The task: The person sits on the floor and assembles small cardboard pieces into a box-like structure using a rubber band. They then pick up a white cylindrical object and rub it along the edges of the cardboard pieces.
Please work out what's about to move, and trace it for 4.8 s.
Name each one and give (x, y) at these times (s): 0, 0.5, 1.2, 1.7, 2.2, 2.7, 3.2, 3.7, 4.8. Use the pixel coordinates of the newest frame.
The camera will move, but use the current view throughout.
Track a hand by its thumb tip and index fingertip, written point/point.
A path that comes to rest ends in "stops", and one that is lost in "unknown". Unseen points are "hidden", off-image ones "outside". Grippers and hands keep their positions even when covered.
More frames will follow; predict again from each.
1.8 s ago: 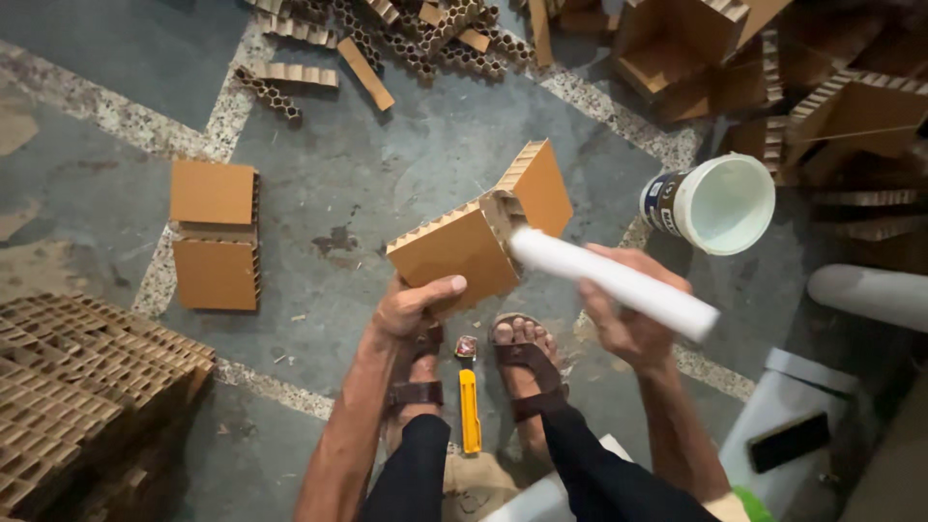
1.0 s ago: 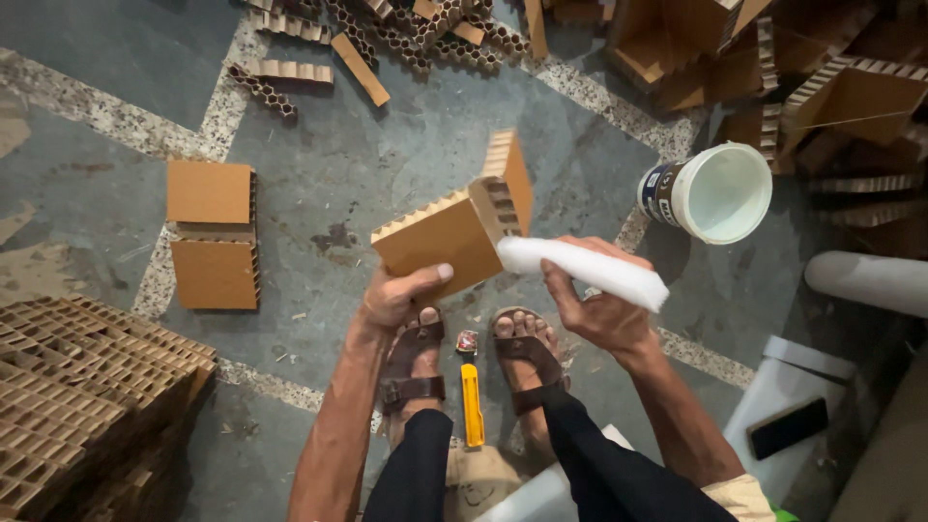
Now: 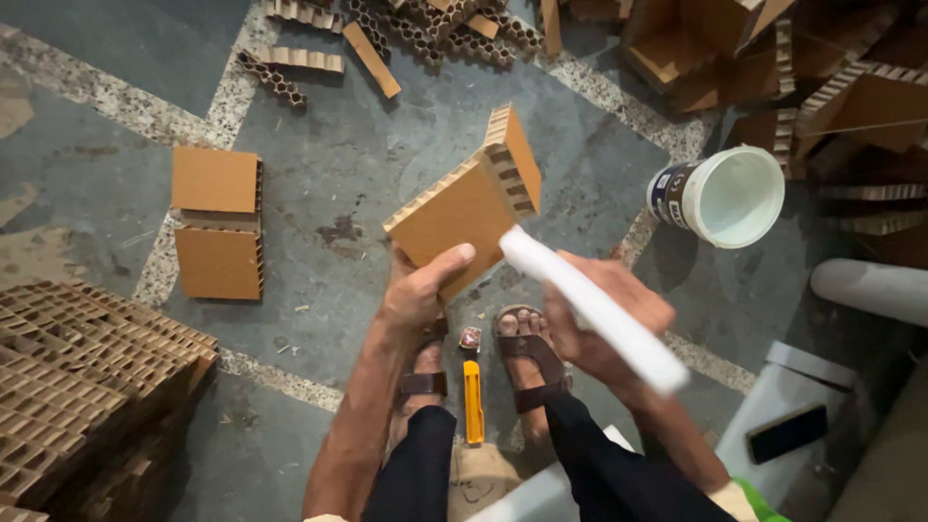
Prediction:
white foam strip: (596, 306) (575, 254) (593, 237) (636, 277) (817, 223) (765, 211) (806, 213) (691, 274) (608, 284)
notched honeycomb cardboard piece: (471, 206) (481, 228) (483, 234) (471, 202) (501, 97) stops
notched honeycomb cardboard piece: (218, 222) (218, 222) (218, 222) (218, 222) (218, 222) (215, 218) (316, 217) (429, 199) (478, 249)
left hand: (463, 253)/(463, 213) (497, 264)/(489, 239) (490, 267)/(484, 240) (474, 229)/(473, 199) (270, 261)/(173, 251) (249, 274)/(171, 279) (249, 249)/(255, 243) (394, 259)/(398, 232) (455, 309)/(460, 284)
right hand: (556, 278)/(565, 258) (533, 222)/(544, 203) (543, 222)/(556, 206) (579, 258)/(598, 242) (759, 228)/(794, 224) (728, 213)/(753, 204) (766, 224)/(776, 224) (640, 284)/(642, 271) (543, 265)/(553, 250)

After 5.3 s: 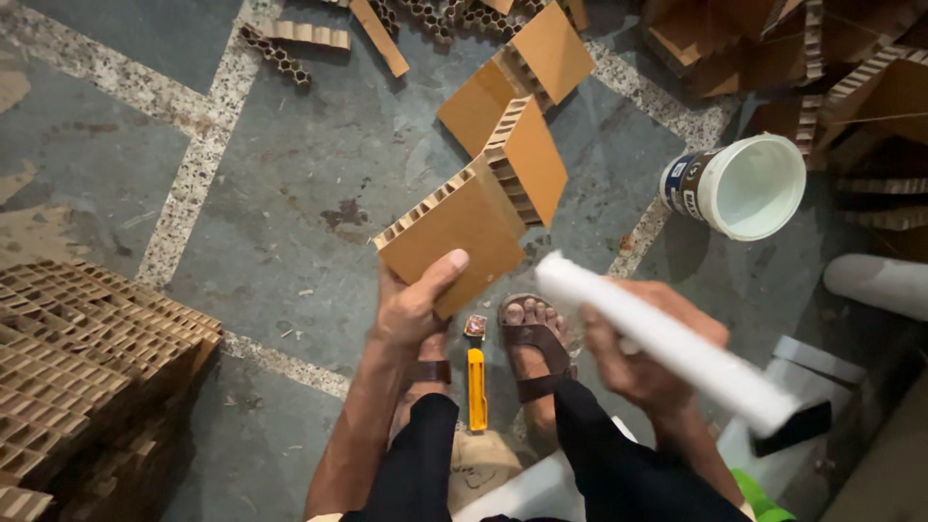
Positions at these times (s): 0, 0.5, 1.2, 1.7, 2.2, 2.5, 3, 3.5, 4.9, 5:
white foam strip: (664, 341) (598, 297) (617, 318) (588, 306) (651, 299) (697, 298) (697, 298) (692, 299) (740, 301) (742, 299)
notched honeycomb cardboard piece: (478, 210) (490, 226) (481, 224) (462, 224) (390, 55) stops
left hand: (459, 258)/(461, 231) (496, 271)/(487, 250) (486, 267)/(483, 248) (466, 257)/(465, 236) (349, 235)/(292, 209) (272, 398)/(194, 379) (175, 435)/(52, 468) (209, 424)/(57, 401) unknown
right hand: (584, 300)/(596, 283) (545, 251)/(557, 232) (560, 290)/(568, 273) (547, 292)/(555, 275) (594, 291)/(611, 279) (638, 281)/(658, 271) (643, 279)/(664, 274) (638, 282)/(658, 276) (683, 280)/(698, 283) (686, 277)/(698, 280)

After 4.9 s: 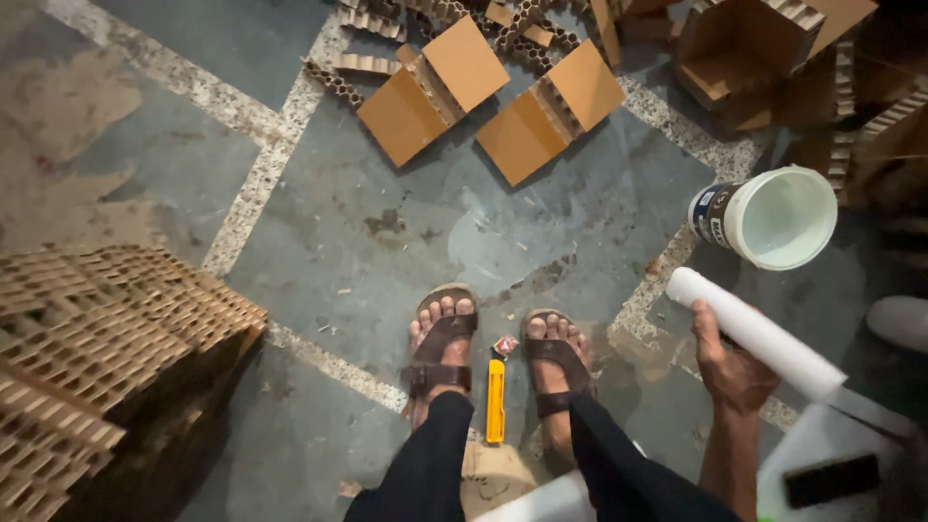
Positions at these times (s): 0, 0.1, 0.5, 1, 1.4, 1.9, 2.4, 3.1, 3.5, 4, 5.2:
white foam strip: (755, 332) (758, 330) (802, 292) (758, 130) (613, 46) (212, 229) outside outside (244, 203) (353, 265) (349, 257)
stack of honeycomb cardboard pieces: hidden hidden outside outside outside outside outside hidden outside (232, 330) (190, 337)
right hand: (697, 309)/(713, 313) (700, 306)/(714, 311) (766, 304)/(796, 298) (709, 218)/(721, 214) (593, 132)/(611, 126) (142, 268)/(96, 198) outside outside (251, 191)/(126, 169) (373, 261)/(314, 243) (374, 257)/(320, 237)

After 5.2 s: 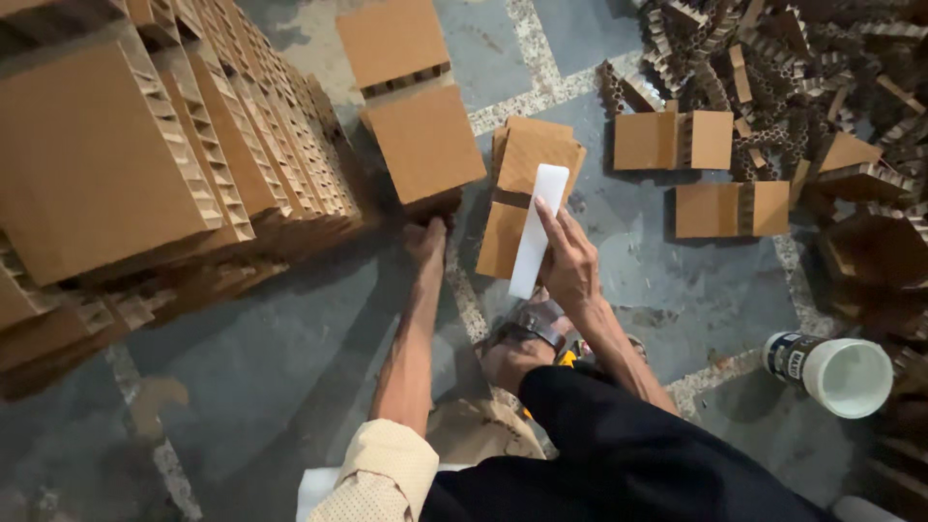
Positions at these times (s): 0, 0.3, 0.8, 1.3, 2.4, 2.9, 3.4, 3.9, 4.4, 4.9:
white foam strip: (538, 231) (535, 226) (533, 228) (635, 194) (839, 331) (911, 389) (855, 478) (783, 424) (767, 415) (797, 474)
stack of honeycomb cardboard pieces: (412, 104) (413, 91) (466, 124) (466, 122) (619, 204) stops
notched honeycomb cardboard piece: hidden hidden hidden hidden (440, 335) (563, 274) (653, 319) (633, 342) (630, 333) (651, 324)
left hand: (432, 208)/(435, 212) (433, 203)/(441, 211) (428, 226)/(429, 216) (429, 265)/(409, 250) (371, 339)/(361, 306) (502, 281)/(516, 263) (612, 338)/(623, 320) (600, 379)/(609, 363) (599, 370)/(606, 355) (628, 348)/(640, 338)
right hand: (547, 244)/(540, 202) (540, 241)/(537, 198) (536, 242)/(537, 198) (630, 188)/(653, 152) (813, 324)/(830, 322) (881, 383)/(868, 387) (814, 474)/(823, 450) (739, 378)/(758, 367) (721, 386)/(734, 380) (739, 420)/(756, 413)

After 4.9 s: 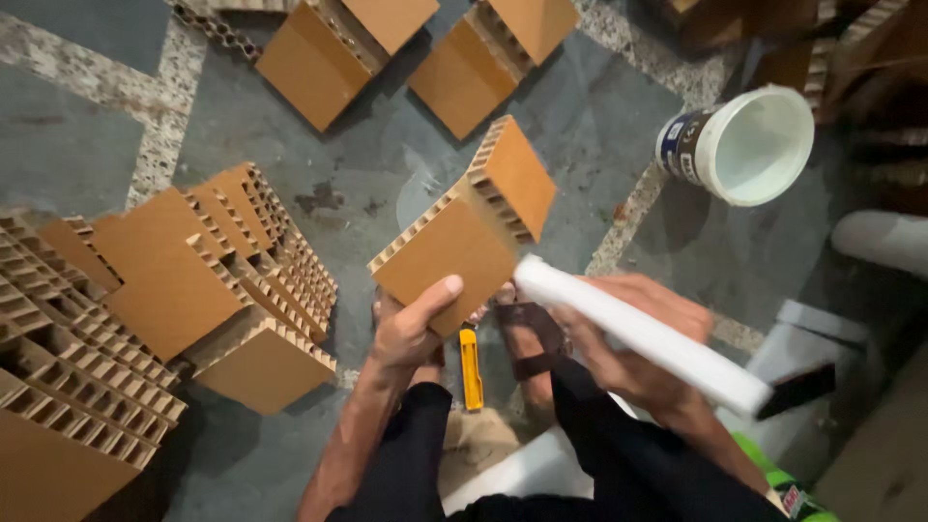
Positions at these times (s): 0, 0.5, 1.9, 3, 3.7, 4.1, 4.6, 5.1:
white foam strip: (642, 334) (554, 271) (855, 266) (791, 176) (618, 314) (572, 317) (563, 281) (599, 343)
notched honeycomb cardboard piece: (467, 229) (473, 235) (546, 111) stops
notched honeycomb cardboard piece: (207, 309) (207, 309) (207, 309) (199, 340) (429, 246) (426, 249) (428, 260) (427, 244)
left hand: (450, 286)/(462, 257) (479, 286)/(479, 273) (463, 264)/(439, 228) (283, 401)/(263, 396) (405, 331)/(414, 284) (436, 310)/(440, 279) (439, 315)/(444, 292) (439, 294)/(446, 271)
right hand: (569, 308)/(579, 292) (508, 236)/(515, 211) (792, 238)/(816, 234) (802, 191)/(806, 192) (532, 294)/(546, 268) (512, 288)/(523, 273) (499, 269)/(520, 261) (533, 311)/(536, 286)

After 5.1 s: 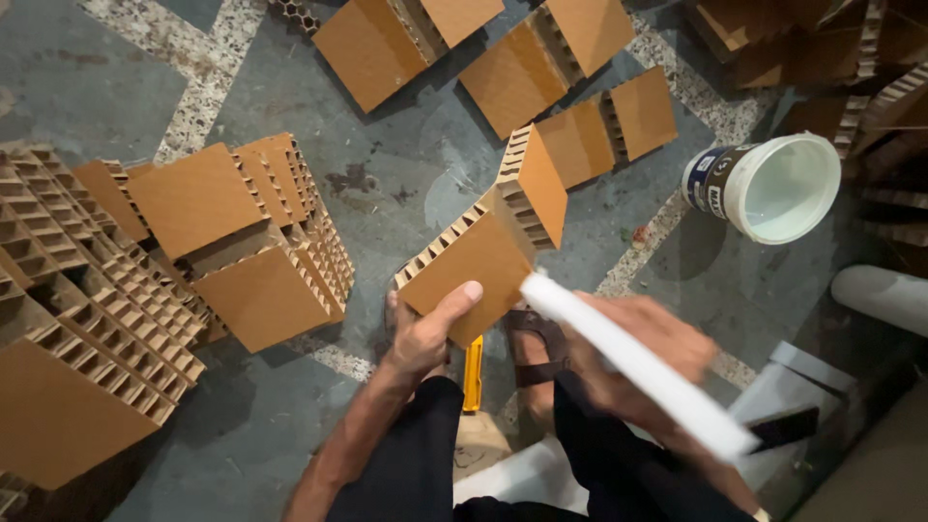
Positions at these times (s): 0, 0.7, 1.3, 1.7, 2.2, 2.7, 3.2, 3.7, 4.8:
white foam strip: (638, 364) (602, 329) (609, 314) (807, 358) (844, 204) (829, 203) (841, 237) (621, 303) (612, 290)
notched honeycomb cardboard piece: (486, 239) (480, 236) (475, 243) (604, 229) stops
notched honeycomb cardboard piece: (231, 248) (231, 248) (231, 248) (231, 248) (231, 248) (231, 248) (373, 229) (491, 242) (482, 259)
left hand: (470, 289)/(479, 267) (479, 289)/(479, 267) (473, 286)/(482, 273) (549, 260)/(490, 196) (331, 320)/(228, 300) (337, 308)/(217, 287) (379, 316)/(270, 259) (429, 289)/(433, 254) (461, 311)/(469, 273)
right hand: (573, 322)/(583, 298) (562, 300)/(558, 277) (561, 294)/(562, 275) (727, 321)/(752, 312) (803, 208)/(850, 200) (773, 207)/(797, 199) (823, 242)/(819, 248) (552, 289)/(564, 272) (550, 266)/(562, 251)

